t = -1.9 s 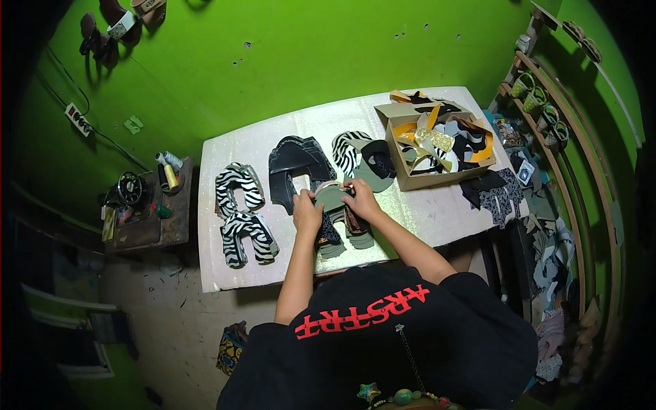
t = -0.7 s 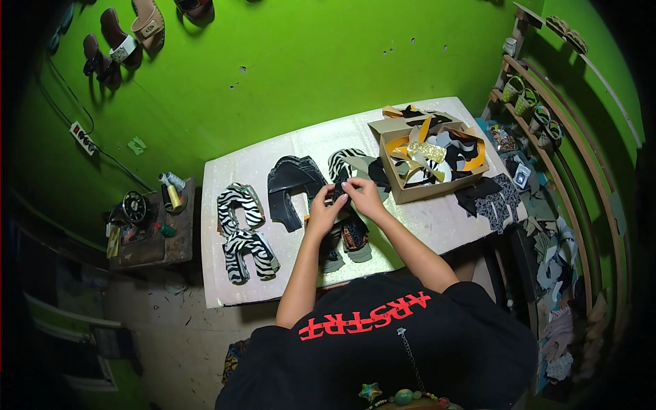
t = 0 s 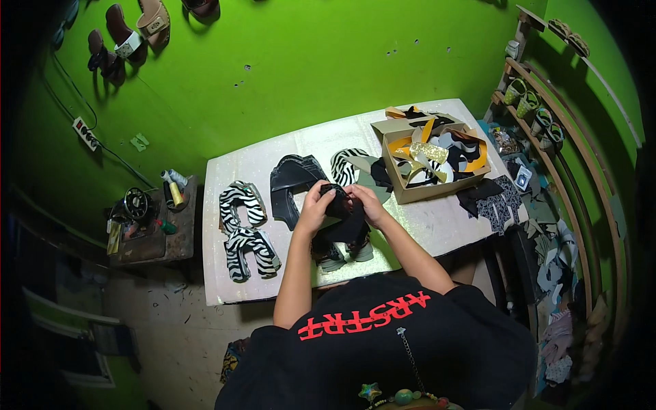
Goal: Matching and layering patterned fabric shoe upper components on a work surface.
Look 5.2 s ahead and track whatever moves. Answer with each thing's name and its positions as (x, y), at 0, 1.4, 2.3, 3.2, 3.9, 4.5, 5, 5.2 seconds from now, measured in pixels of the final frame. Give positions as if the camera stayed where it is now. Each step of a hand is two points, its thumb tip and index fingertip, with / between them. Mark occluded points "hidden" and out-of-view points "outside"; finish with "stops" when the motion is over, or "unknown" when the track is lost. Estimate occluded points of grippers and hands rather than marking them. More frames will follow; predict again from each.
black and orange patterned shoe upper: (341, 205) (343, 215) (348, 239) stops
olive green fabric piece: (374, 189) (374, 189) (363, 192) (310, 219) (305, 202) (303, 203) (346, 201) (344, 204)
left hand: (333, 191)/(335, 191) (335, 232)/(327, 201) (334, 235)/(323, 204) (330, 236)/(311, 211) (332, 214)/(314, 197) (323, 231)/(310, 214) (334, 238)/(325, 215) (335, 240)/(326, 215)
right hand: (355, 186)/(342, 189) (344, 219)/(354, 204) (375, 198)/(377, 196) (339, 223)/(334, 214) (341, 205)/(336, 199) (343, 195)/(326, 199) (343, 199)/(339, 186) (342, 208)/(335, 184)

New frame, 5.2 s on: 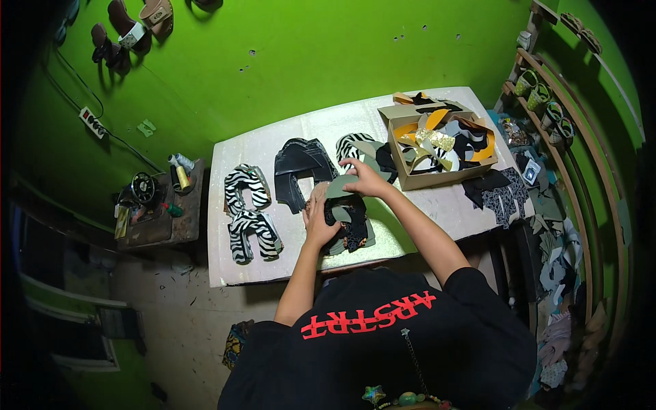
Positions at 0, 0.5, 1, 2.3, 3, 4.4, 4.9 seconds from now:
olive green fabric piece: (342, 188) (334, 197) (333, 202) (329, 198) (335, 196) (333, 191) (333, 191)
left hand: (339, 223)/(330, 198) (326, 208)/(320, 210) (332, 214)/(308, 203) (340, 217)/(308, 194) (338, 219)/(320, 189) (358, 217)/(346, 189) (351, 196)/(346, 186)
right hand: (346, 191)/(341, 167) (336, 198)/(335, 176) (341, 199)/(355, 188) (343, 199)/(360, 188) (349, 190)/(361, 177) (429, 151)/(434, 140) (431, 149)/(435, 145)

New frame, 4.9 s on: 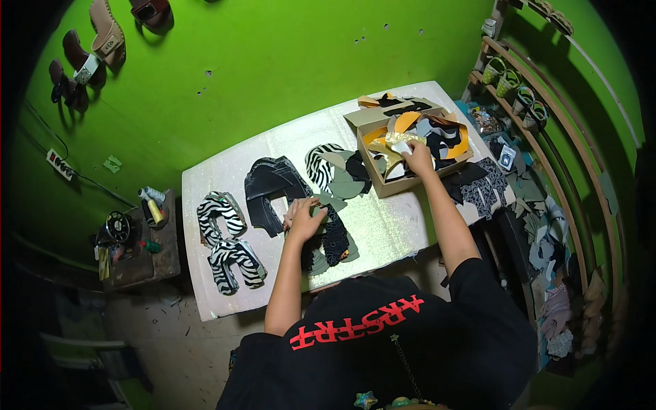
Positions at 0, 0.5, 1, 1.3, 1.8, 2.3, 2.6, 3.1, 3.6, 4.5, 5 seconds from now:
black speckled shoe upper: (435, 143) (434, 141) (433, 120) (424, 107) (345, 166) (319, 190) (318, 200) (311, 226) (320, 228) stops
olive green curved fabric piece: (346, 186) (346, 186) (346, 186) (346, 186) (346, 186) (346, 186) (346, 186) (346, 186) (346, 186) (340, 188) (320, 195)
left hand: (327, 212)/(320, 202) (378, 206)/(378, 178) (384, 213)/(387, 178) (386, 213)/(385, 178) (325, 164)/(343, 158) (321, 188)/(320, 183) (312, 203)/(311, 194) (297, 234)/(287, 232) (316, 235)/(309, 205) (314, 241)/(298, 210) (314, 214)/(311, 208)
right hand: (403, 152)/(406, 147) (428, 152)/(441, 141) (439, 124)/(444, 119) (436, 104)/(439, 96) (357, 170)/(357, 156) (341, 194)/(342, 176) (338, 201)/(336, 188) (325, 221)/(329, 209) (328, 217)/(336, 205) (354, 191)/(355, 187) (319, 201)/(322, 199)

